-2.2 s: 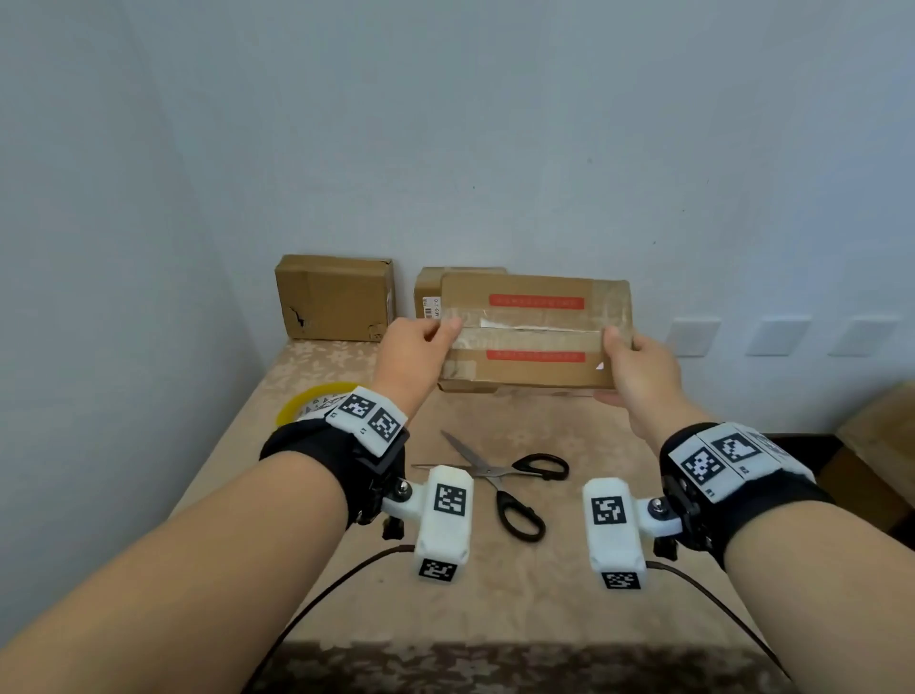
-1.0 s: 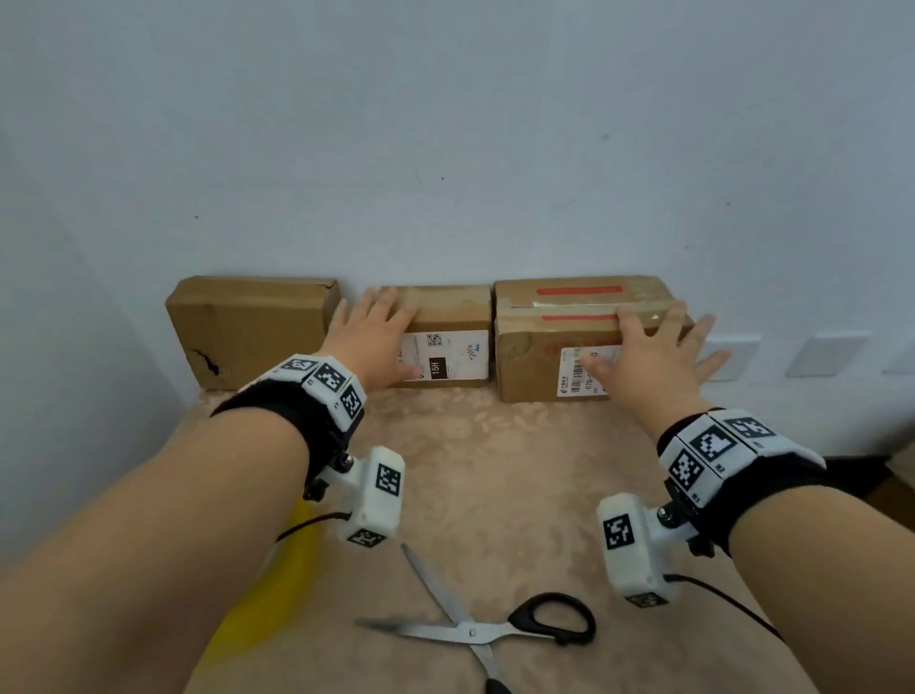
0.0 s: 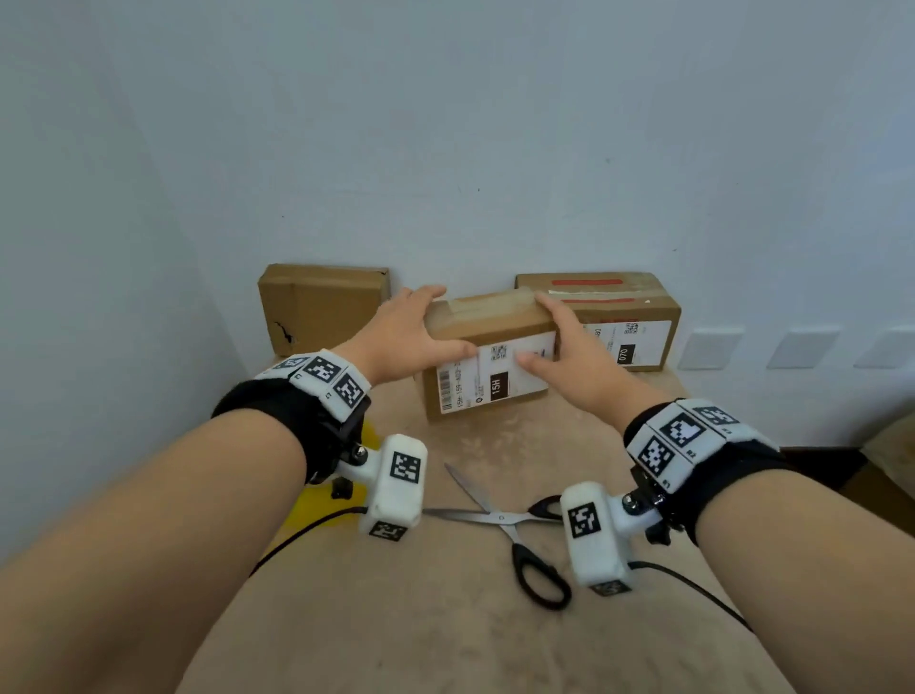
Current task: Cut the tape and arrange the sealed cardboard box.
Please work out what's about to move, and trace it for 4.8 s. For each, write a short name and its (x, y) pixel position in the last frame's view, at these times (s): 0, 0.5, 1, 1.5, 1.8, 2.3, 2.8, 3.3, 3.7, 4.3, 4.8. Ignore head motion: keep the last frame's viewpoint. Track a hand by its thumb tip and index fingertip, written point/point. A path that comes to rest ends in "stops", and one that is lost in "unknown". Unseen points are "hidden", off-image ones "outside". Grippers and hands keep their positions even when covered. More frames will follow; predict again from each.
small cardboard box with torn corner: (489, 352) (508, 436) (504, 415) (484, 413) (474, 403) (488, 445) (481, 462) (486, 483) (486, 467) (466, 477) (454, 467)
left hand: (474, 345)/(445, 284) (440, 359)/(452, 390) (451, 342)/(458, 395) (404, 355)/(416, 389) (378, 328)/(417, 354) (477, 373)/(465, 334) (507, 407)/(510, 417) (514, 394)/(515, 403) (526, 373)/(520, 380) (447, 387)/(438, 375) (444, 414)/(426, 370)
right hand: (518, 352)/(533, 296) (542, 403)/(552, 377) (569, 350)/(550, 381) (561, 351)/(549, 367) (522, 368)/(540, 367) (510, 393)/(539, 385) (515, 383)/(544, 385) (509, 383)/(511, 386) (533, 366)/(513, 381) (517, 379)/(518, 391) (513, 378)/(511, 376)

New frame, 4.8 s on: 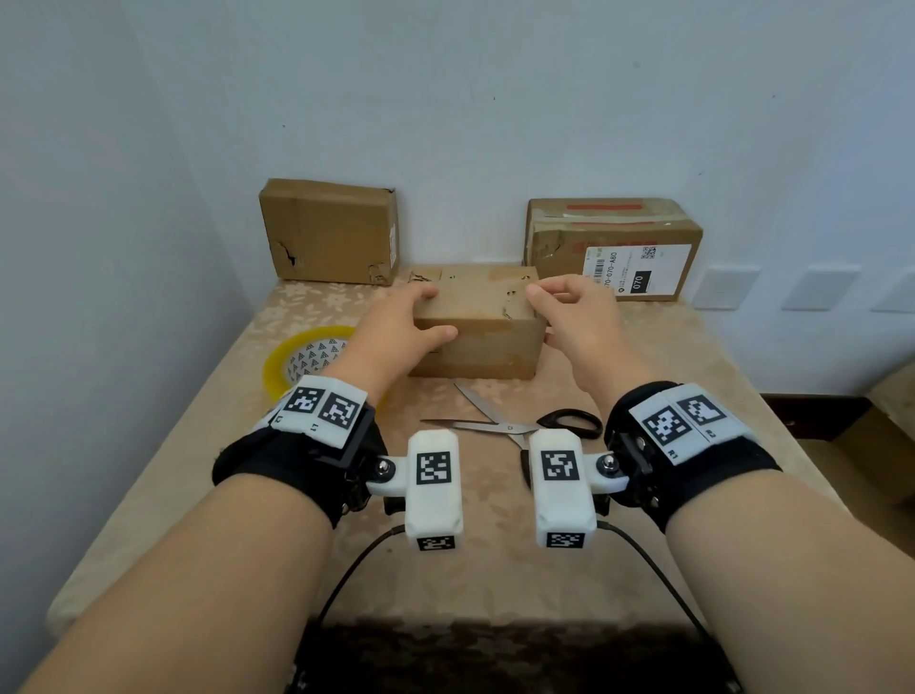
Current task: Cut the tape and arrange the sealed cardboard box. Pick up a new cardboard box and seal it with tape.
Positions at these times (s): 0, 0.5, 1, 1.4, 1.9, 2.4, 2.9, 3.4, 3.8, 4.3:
small cardboard box with torn corner: (476, 319) (475, 316) (495, 306) stops
yellowish roll of clear tape: (316, 366) (316, 366) (326, 377) (379, 346) (442, 369) (496, 363) (567, 328) (633, 373) (631, 327) (623, 317)
left hand: (454, 325)/(436, 284) (449, 321)/(433, 280) (392, 383)/(350, 381) (394, 274)/(381, 312) (467, 280)/(449, 279) (473, 270)/(462, 290) (491, 279)/(496, 298) (493, 257)/(490, 280) (487, 261)/(481, 282) (478, 273)/(475, 290)
right hand: (527, 291)/(525, 289) (538, 299)/(533, 313) (506, 317)/(515, 288) (431, 275)/(442, 250) (461, 264)/(460, 268) (475, 314)/(480, 331) (562, 262)/(564, 281) (572, 297)/(644, 328) (555, 271)/(624, 284) (541, 279)/(603, 279)

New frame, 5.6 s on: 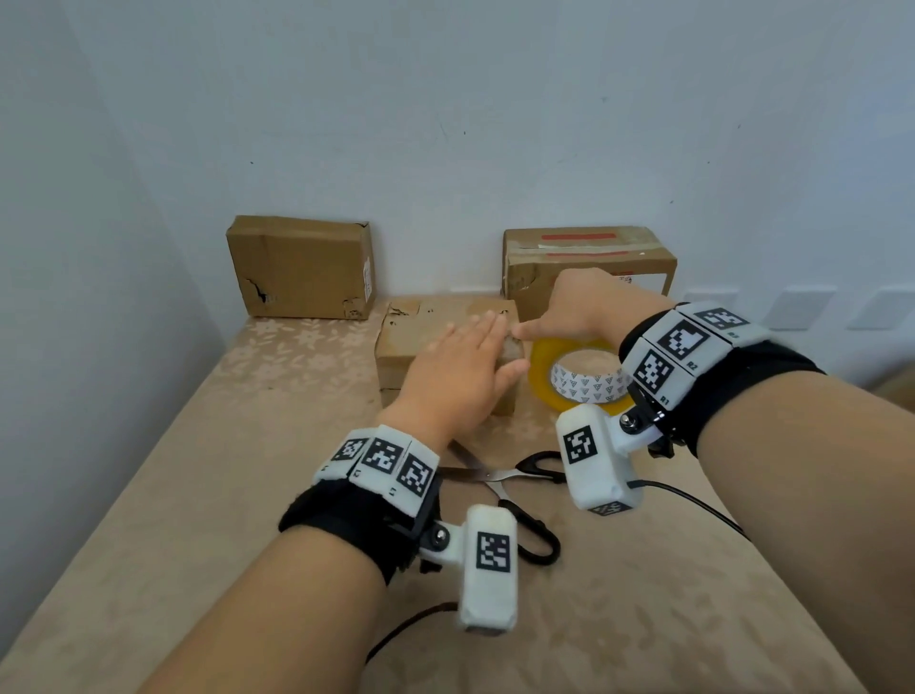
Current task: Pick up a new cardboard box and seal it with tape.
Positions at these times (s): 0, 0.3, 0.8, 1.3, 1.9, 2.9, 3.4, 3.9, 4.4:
small cardboard box with torn corner: (440, 343) (440, 343) (440, 343) (440, 343) (453, 342) (466, 324) (457, 346) (426, 371) (495, 375)
yellowish roll of clear tape: (583, 372) (585, 386) (595, 361) (593, 368) (538, 400) (516, 401) (411, 403) (319, 411) (355, 390)
left hand: (520, 359)/(505, 312) (512, 361)/(499, 313) (511, 365)/(500, 307) (537, 360)/(495, 308) (466, 355)/(464, 317) (467, 304)/(457, 293) (440, 339)/(435, 317) (352, 337)/(365, 333) (408, 340)/(403, 325)
right hand: (508, 327)/(563, 331) (537, 318)/(568, 343) (523, 318)/(576, 315) (548, 298)/(590, 331) (520, 312)/(564, 356) (516, 318)/(511, 334) (497, 325)/(481, 323) (385, 391)/(374, 306) (431, 357)/(448, 317)

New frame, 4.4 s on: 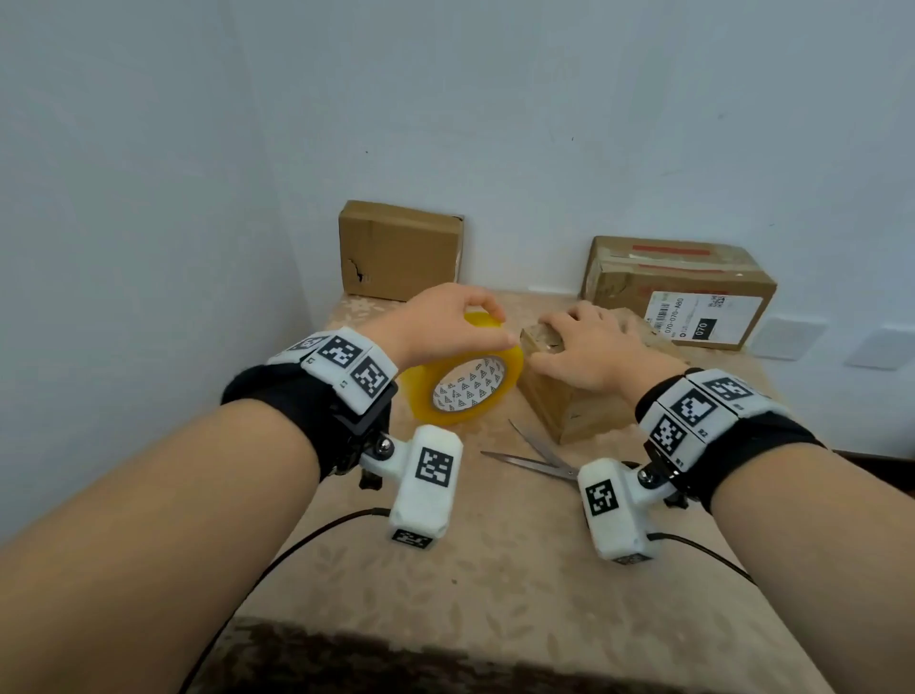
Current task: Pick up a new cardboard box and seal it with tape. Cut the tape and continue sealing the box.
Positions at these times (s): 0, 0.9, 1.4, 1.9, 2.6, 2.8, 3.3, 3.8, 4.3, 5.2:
small cardboard box with torn corner: (593, 378) (632, 381) (640, 375) (641, 378) (660, 411) stops
yellowish roll of clear tape: (462, 375) (461, 386) (471, 388) (470, 383) (489, 380) (487, 378) (465, 390) (459, 396) (466, 398) (456, 392)
black-handled scissors: (569, 474) (569, 474) (569, 474) (569, 474) (569, 474) (568, 469) (647, 468) (584, 406) (565, 374) (544, 404)
left hand: (518, 335)/(509, 321) (518, 355)/(508, 352) (525, 370)/(520, 340) (513, 355)/(515, 320) (501, 378)/(501, 322) (498, 373)/(504, 322) (477, 361)/(495, 323) (474, 359)/(492, 326) (498, 342)/(488, 344) (490, 350)/(471, 360)
right hand: (525, 353)/(539, 317) (559, 334)/(571, 311) (556, 340)/(582, 308) (554, 343)/(579, 309) (608, 490)/(626, 454) (596, 517)/(607, 473) (668, 491)/(652, 473) (560, 417)/(589, 449) (547, 377)/(567, 411) (522, 400)/(541, 445)

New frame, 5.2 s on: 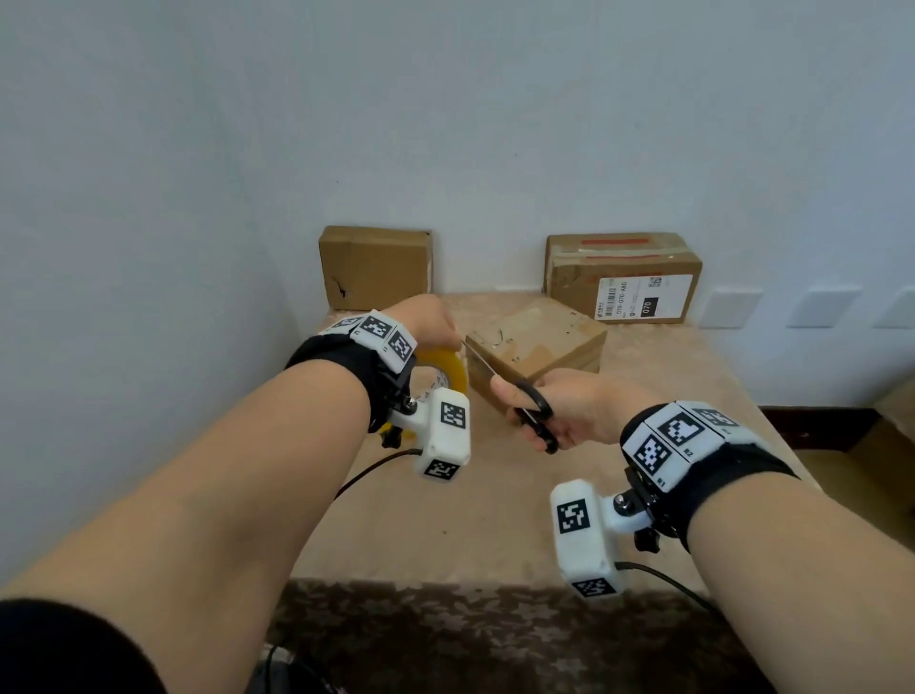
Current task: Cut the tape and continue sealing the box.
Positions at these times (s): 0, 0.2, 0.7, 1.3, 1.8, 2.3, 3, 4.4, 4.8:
yellowish roll of clear tape: (435, 382) (436, 382) (435, 386) (434, 388) (415, 398) (411, 409) (408, 405) (381, 386) (365, 387)
black-handled scissors: (505, 381) (509, 382) (517, 386) (514, 379) (543, 381) (520, 420) stops
left hand: (459, 343)/(445, 354) (459, 344)/(446, 349) (457, 346)/(444, 351) (452, 346)/(441, 350) (448, 342)/(441, 346) (449, 350)/(444, 356) (445, 357)/(443, 337) (431, 357)/(425, 360) (471, 345)/(472, 312)
right hand: (483, 378)/(508, 416) (488, 380)/(507, 421) (495, 391)/(521, 422) (495, 385)/(522, 418) (509, 410)/(570, 414) (555, 424)/(549, 398) (448, 354)/(458, 368) (485, 360)/(493, 364) (528, 363)/(521, 306)

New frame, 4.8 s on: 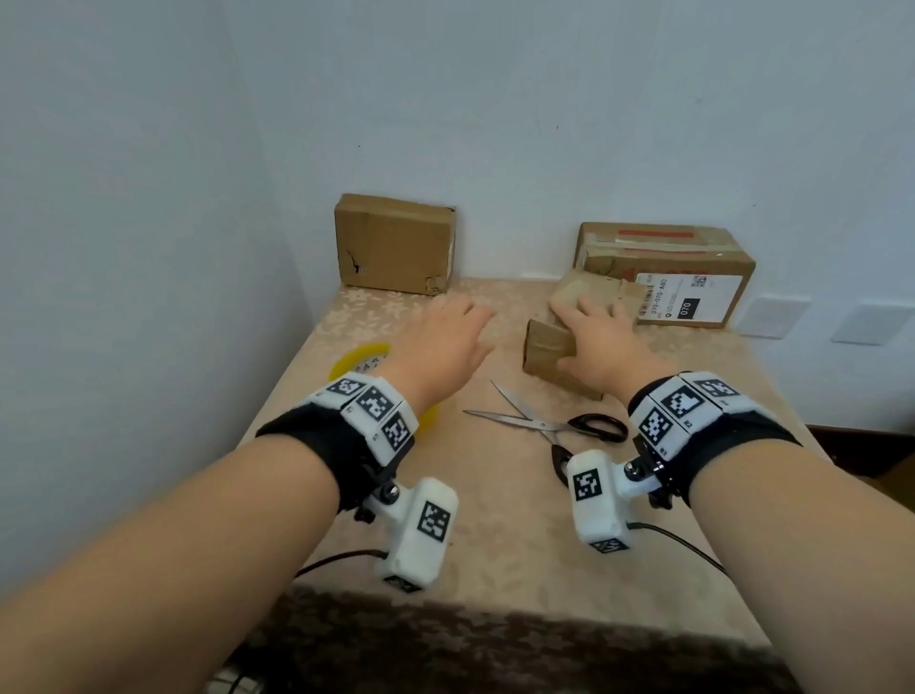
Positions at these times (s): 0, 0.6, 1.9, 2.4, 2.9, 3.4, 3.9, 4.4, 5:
small cardboard box with torn corner: (583, 328) (597, 327) (587, 332) (592, 326) (592, 326) (592, 326) (582, 322) (568, 344) (574, 369)
yellowish roll of clear tape: (375, 375) (375, 375) (376, 383) (425, 388) (427, 382) (439, 377) (442, 372) (440, 362) (467, 386)
left hand: (495, 335)/(498, 298) (564, 356)/(568, 299) (453, 382)/(451, 386) (479, 350)/(473, 351) (472, 334)/(468, 331) (472, 335)/(473, 326) (471, 326)/(470, 335) (459, 314)/(466, 324) (503, 312)/(493, 294)
right hand: (554, 359)/(551, 296) (573, 360)/(575, 299) (529, 356)/(513, 321) (471, 341)/(478, 343) (468, 326)/(477, 335) (479, 320)/(493, 329) (513, 338)/(561, 308) (536, 355)/(562, 330) (506, 308)/(512, 324)

